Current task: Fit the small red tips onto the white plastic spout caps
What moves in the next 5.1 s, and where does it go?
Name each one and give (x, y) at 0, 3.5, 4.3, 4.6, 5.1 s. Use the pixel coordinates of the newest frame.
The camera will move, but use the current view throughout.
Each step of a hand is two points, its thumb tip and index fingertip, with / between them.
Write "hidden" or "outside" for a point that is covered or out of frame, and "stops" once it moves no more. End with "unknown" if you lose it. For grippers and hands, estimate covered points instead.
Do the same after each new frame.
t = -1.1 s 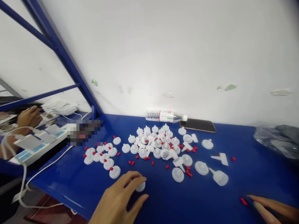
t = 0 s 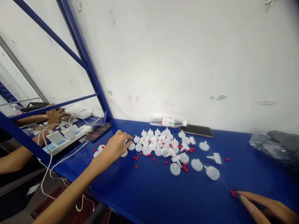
white spout cap: (175, 169) (175, 169) (170, 188) (167, 196) (168, 202)
left hand: (132, 141)/(133, 140) (118, 163)/(118, 162) (135, 167)/(141, 167) (155, 185)/(159, 187) (166, 197)/(176, 201)

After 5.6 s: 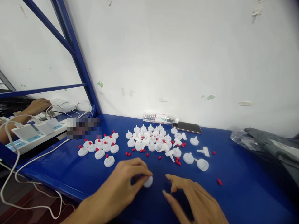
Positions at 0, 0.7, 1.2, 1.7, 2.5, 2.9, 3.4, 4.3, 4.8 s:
white spout cap: (148, 181) (120, 161) (117, 161) stops
white spout cap: hidden hidden (170, 145) (144, 173) (156, 158) (154, 159) (153, 163) (155, 179) (155, 179)
white spout cap: hidden hidden hidden hidden hidden hidden hidden (175, 154) (155, 158)
small red tip: hidden hidden hidden (180, 163) (166, 153) (155, 153) (157, 158) (156, 174) (156, 174)
left hand: (148, 176)/(155, 182) (134, 156)/(136, 151) (156, 150)/(170, 150) (141, 178)/(142, 174) (157, 165)/(165, 155) (155, 166)/(160, 162) (154, 170)/(162, 152) (128, 140)/(131, 142) (147, 150)/(147, 153)
right hand: (172, 193)/(171, 189) (178, 187)/(170, 183) (184, 180)/(180, 175) (184, 168)/(182, 161) (168, 152)/(161, 146) (164, 155)/(156, 151) (161, 160)/(155, 141) (177, 155)/(174, 151) (154, 164)/(154, 144)

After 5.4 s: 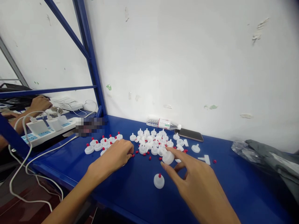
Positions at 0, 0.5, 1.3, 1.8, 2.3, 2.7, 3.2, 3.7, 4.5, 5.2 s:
white spout cap: (168, 157) (163, 162) (154, 152) (128, 149) stops
white spout cap: (205, 171) (205, 171) (205, 171) (205, 171) (207, 174) (194, 166) (166, 165) (163, 161) (136, 162) hidden
white spout cap: (189, 164) (189, 164) (189, 164) (189, 164) (189, 164) (189, 164) hidden hidden (187, 167) (154, 160)
small red tip: (133, 155) (155, 156) (149, 148) hidden hidden hidden hidden hidden hidden hidden
left hand: (128, 154)/(131, 156) (153, 157)/(155, 158) (148, 147)/(151, 149) (125, 144)/(128, 149) (128, 144)/(131, 141) (135, 155)/(135, 155) (150, 145)/(152, 147) (159, 152)/(159, 155) (135, 158)/(137, 159) (166, 167)/(165, 155)
right hand: (166, 162)/(165, 150) (164, 169)/(160, 153) (163, 167)/(166, 147) (208, 170)/(203, 158) (207, 174)/(205, 176) (195, 170)/(190, 162) (170, 171)/(164, 162) (165, 168)/(162, 157) (194, 169)/(188, 163) (199, 170)/(193, 160)

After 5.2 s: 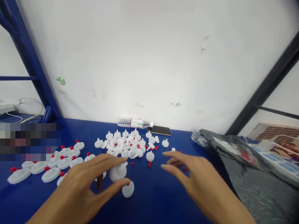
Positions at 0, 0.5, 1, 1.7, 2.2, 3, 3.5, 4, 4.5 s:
white spout cap: (118, 172) (118, 170) (120, 172) (121, 179) (123, 178) (109, 174) (112, 181) (109, 182) (109, 182)
white spout cap: (173, 150) (173, 150) (173, 150) (173, 150) (173, 150) (173, 150) (173, 150) (171, 151) (120, 165)
small red tip: hidden hidden (151, 160) (125, 169) (128, 168) (115, 168) (113, 175) (110, 176) (110, 176)
left hand: (131, 178)/(131, 162) (127, 178)/(128, 162) (127, 180)/(131, 161) (132, 188)/(133, 177) (133, 186)/(135, 152) (110, 180)/(120, 160) (106, 189)/(122, 161) (112, 159)/(117, 153) (121, 158)/(124, 160)
right hand: (166, 168)/(162, 159) (184, 177)/(179, 179) (155, 160)/(149, 159) (133, 165)/(127, 167) (131, 166)/(126, 163) (155, 152)/(154, 153) (173, 149)/(171, 147) (169, 151)/(167, 147) (147, 136)/(145, 137)

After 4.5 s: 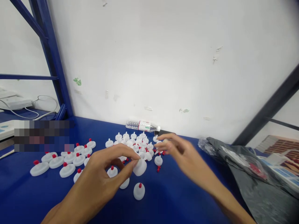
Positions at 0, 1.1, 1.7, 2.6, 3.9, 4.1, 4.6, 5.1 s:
white spout cap: (140, 167) hidden (140, 169) (155, 183) stops
white spout cap: (158, 161) (158, 161) (158, 161) (158, 161) (129, 149) (132, 150) (139, 160) (144, 163)
small red tip: hidden hidden (145, 163) (157, 178) stops
small red tip: (188, 160) (188, 160) (188, 160) hidden (187, 157) (182, 156) (164, 149) (152, 159)
right hand: (164, 141)/(159, 141) (163, 141)/(159, 143) (142, 167)/(142, 165) (162, 155)/(160, 156) (189, 155)/(192, 160) (188, 158)/(187, 160) (164, 152)/(162, 150) (150, 162)/(150, 159)

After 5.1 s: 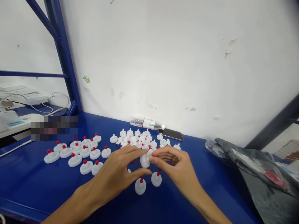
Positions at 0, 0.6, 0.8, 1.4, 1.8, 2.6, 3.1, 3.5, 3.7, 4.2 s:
white spout cap: (146, 159) (173, 168) stops
white spout cap: hidden hidden hidden (144, 157) (141, 152) (143, 157) (151, 155) (179, 163) stops
small red tip: (154, 155) hidden hidden hidden hidden (176, 163) stops
small red tip: hidden hidden hidden hidden (161, 167) (152, 162) (158, 156) (181, 158) stops
left hand: (150, 170)/(149, 151) (135, 146)/(137, 150) (135, 147)/(137, 150) (144, 162)/(151, 149) (141, 156)/(146, 146) (141, 162)/(150, 151) (149, 168)/(152, 144) (139, 153)/(146, 138) stops
right hand: (152, 158)/(152, 155) (168, 160)/(168, 159) (156, 161)/(148, 158) (158, 159)/(148, 159) (165, 165)/(161, 166) (153, 161)/(152, 159) (163, 154)/(155, 153) (180, 156)/(179, 165) (180, 156)/(177, 161) (180, 146)/(176, 145)

